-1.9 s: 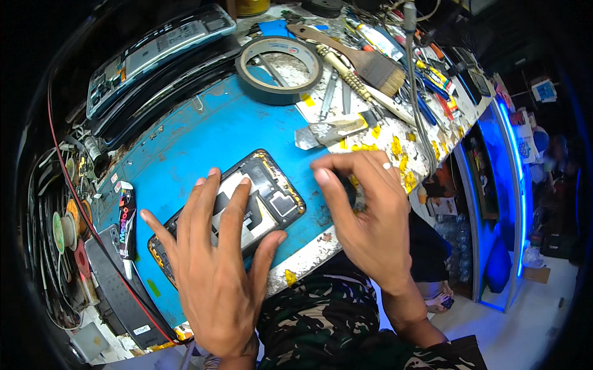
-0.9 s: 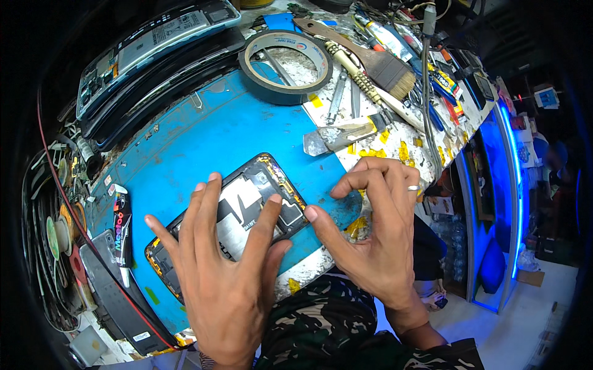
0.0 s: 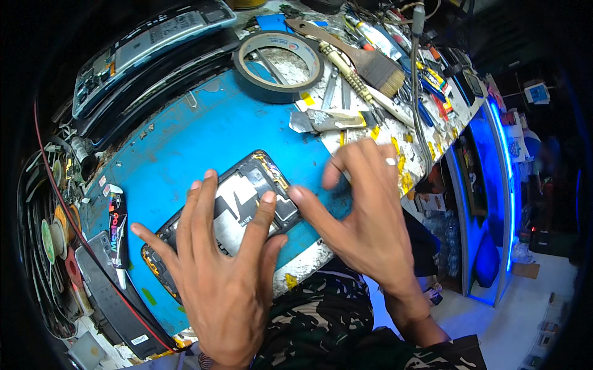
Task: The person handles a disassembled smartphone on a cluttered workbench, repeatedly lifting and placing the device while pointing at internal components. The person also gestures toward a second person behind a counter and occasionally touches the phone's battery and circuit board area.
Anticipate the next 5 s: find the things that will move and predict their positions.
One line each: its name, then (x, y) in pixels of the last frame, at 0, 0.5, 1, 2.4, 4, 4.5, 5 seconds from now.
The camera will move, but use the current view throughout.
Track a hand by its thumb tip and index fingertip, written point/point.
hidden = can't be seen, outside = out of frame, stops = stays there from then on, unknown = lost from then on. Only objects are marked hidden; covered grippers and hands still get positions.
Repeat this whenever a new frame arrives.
black phone frame with silver plate: (222, 223) (222, 223) (222, 225) (221, 225) (222, 226) (239, 205) hidden
flattened silver glue tube: (331, 120) (331, 121) (311, 103) (310, 97) stops
roll of black tape: (278, 66) (278, 66) (278, 59) (276, 50) stops
left hand: (269, 251)/(265, 205) (272, 247)/(265, 202) (274, 245)/(268, 202) (279, 242)/(270, 203) (272, 245)/(262, 209) (261, 232)/(250, 197) (256, 232)/(245, 194)
right hand: (304, 193)/(333, 179) (298, 186)/(328, 172) (284, 167)/(314, 160) (278, 159)/(307, 156) (263, 165)/(270, 159) (254, 163)/(257, 147) (254, 173)/(265, 149)

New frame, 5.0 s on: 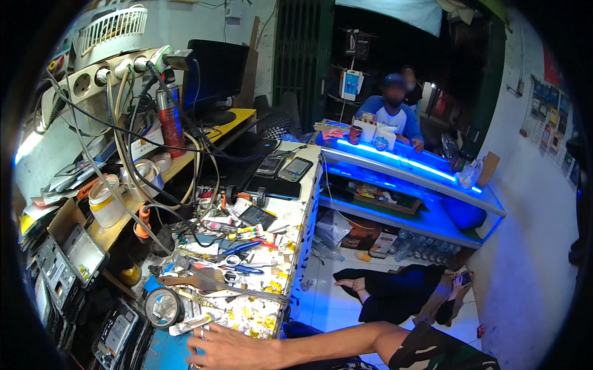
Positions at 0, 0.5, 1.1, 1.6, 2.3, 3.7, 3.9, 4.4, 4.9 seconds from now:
right hand: (202, 368)/(199, 354) (203, 368)/(201, 359) (200, 334)/(200, 319) outside/(189, 364) outside/(201, 368) (190, 362)/(188, 357) (187, 353)/(189, 350) (183, 354)/(176, 341) outside/(184, 360)

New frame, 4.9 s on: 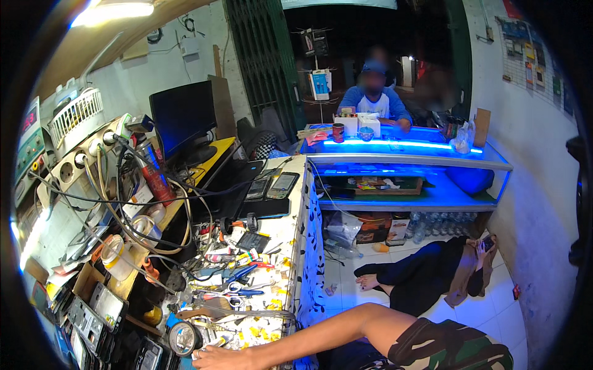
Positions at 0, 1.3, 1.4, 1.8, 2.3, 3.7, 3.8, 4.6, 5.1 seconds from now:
right hand: outside outside outside (214, 369)/(209, 360) outside outside outside outside outside

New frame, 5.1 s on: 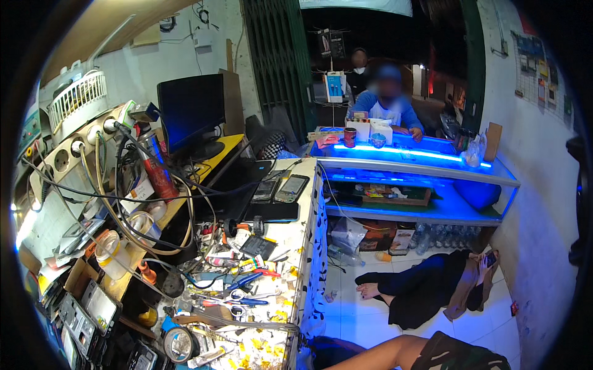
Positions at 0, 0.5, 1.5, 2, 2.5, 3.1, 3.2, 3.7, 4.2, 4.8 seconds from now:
right hand: outside outside outside outside outside outside/(210, 358) outside/(216, 359) (229, 354)/(204, 342) (231, 360)/(197, 349) (240, 352)/(213, 347)

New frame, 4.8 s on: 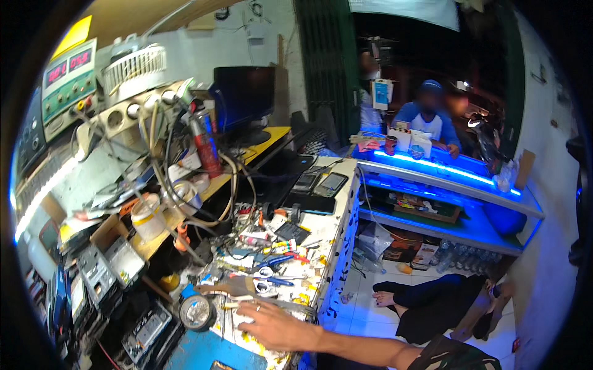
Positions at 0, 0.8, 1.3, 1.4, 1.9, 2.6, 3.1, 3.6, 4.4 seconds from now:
silver smartphone with exposed battery and circuit board: (146, 331) (146, 331) (151, 330) (150, 329) outside outside outside outside hidden
right hand: (255, 328)/(230, 319) outside/(224, 357) (173, 334)/(144, 311) (176, 334)/(143, 306) outside/(210, 369) outside outside outside outside

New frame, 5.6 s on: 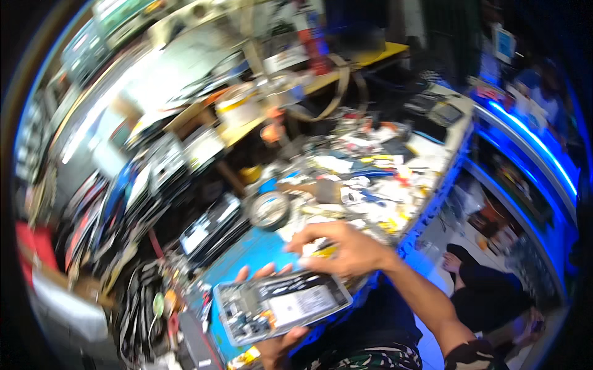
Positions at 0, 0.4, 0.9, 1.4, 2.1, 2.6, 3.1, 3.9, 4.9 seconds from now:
silver smartphone with exposed battery and circuit board: (283, 304) (284, 300) (293, 304) (291, 299) (293, 297) hidden hidden hidden (296, 280)
left hand: (300, 332)/(240, 269) (320, 324)/(250, 264) (320, 331)/(258, 268) (315, 345)/(256, 282) (306, 318)/(258, 269) (279, 291)/(260, 269) (281, 289)/(260, 269) (282, 285)/(256, 265) (287, 293)/(255, 272)
right hand: (297, 268)/(291, 253) (287, 304)/(275, 294) (278, 285)/(275, 275) (278, 312)/(283, 293) (302, 268)/(295, 262) (324, 250)/(300, 252) (297, 313)/(279, 259) (295, 306)/(281, 259) (306, 311)/(286, 268)

